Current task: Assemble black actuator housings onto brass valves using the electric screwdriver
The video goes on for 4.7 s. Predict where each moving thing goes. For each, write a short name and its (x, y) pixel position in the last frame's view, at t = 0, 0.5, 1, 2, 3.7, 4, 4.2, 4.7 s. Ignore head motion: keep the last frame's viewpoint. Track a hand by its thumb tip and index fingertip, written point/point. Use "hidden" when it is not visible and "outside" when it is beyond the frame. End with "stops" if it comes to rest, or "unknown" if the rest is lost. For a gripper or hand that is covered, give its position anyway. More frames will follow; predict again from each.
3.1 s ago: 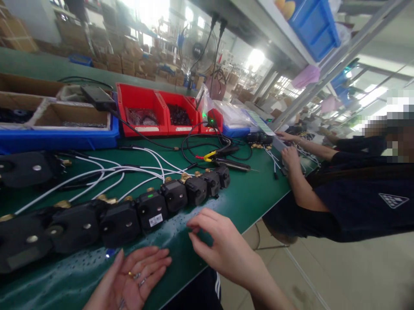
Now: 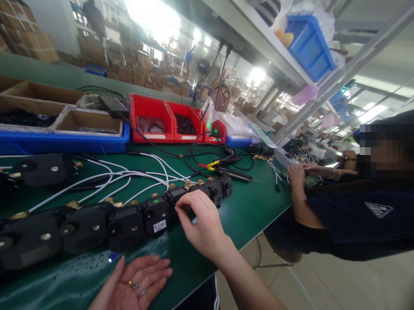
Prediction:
handful of small silver screws: hidden hidden hidden (131, 295) hidden hidden hidden (186, 266)
right hand: (180, 206)/(177, 211) (179, 206)/(175, 210) (194, 228)/(188, 233) (199, 242)/(194, 246) (156, 299)/(146, 288) (184, 260)/(170, 272) (184, 263)/(176, 263) (199, 240)/(200, 246)

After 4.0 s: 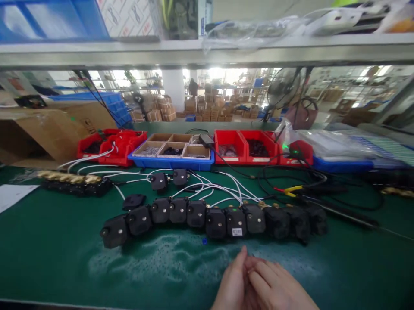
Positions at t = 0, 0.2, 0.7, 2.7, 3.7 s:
left hand: (250, 243)/(258, 267) (259, 251)/(261, 265) (266, 251)/(280, 257) (260, 251)/(282, 266) (264, 250)/(271, 258)
right hand: (258, 274)/(244, 276) (258, 281)/(249, 275) (276, 261)/(277, 266) (280, 220)/(283, 219) (255, 276)/(256, 272)

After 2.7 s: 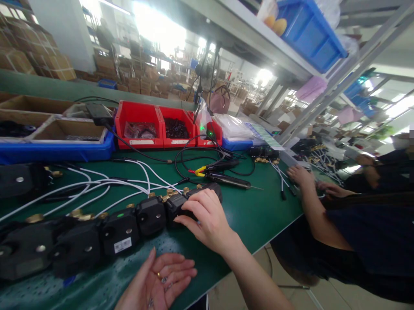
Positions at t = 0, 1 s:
handful of small silver screws: (159, 288) (152, 303)
left hand: (165, 252)/(182, 261) (166, 251)/(173, 256)
right hand: (176, 216)/(183, 211) (150, 292)/(154, 284)

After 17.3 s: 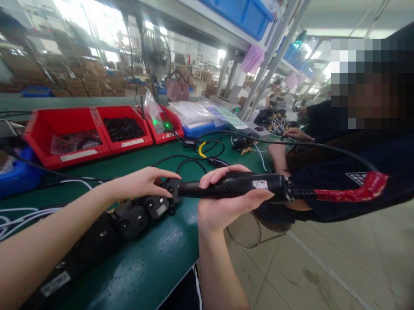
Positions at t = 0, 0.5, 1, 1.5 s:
black electric screwdriver with red tape: (238, 187) (236, 183) (242, 187) (222, 248)
left hand: (174, 196)/(181, 181) (175, 196)/(180, 181) (177, 195)/(181, 181) (150, 216)/(160, 188)
right hand: (273, 189)/(230, 171) (271, 178)/(234, 168) (275, 185)/(229, 175) (263, 294)/(203, 223)

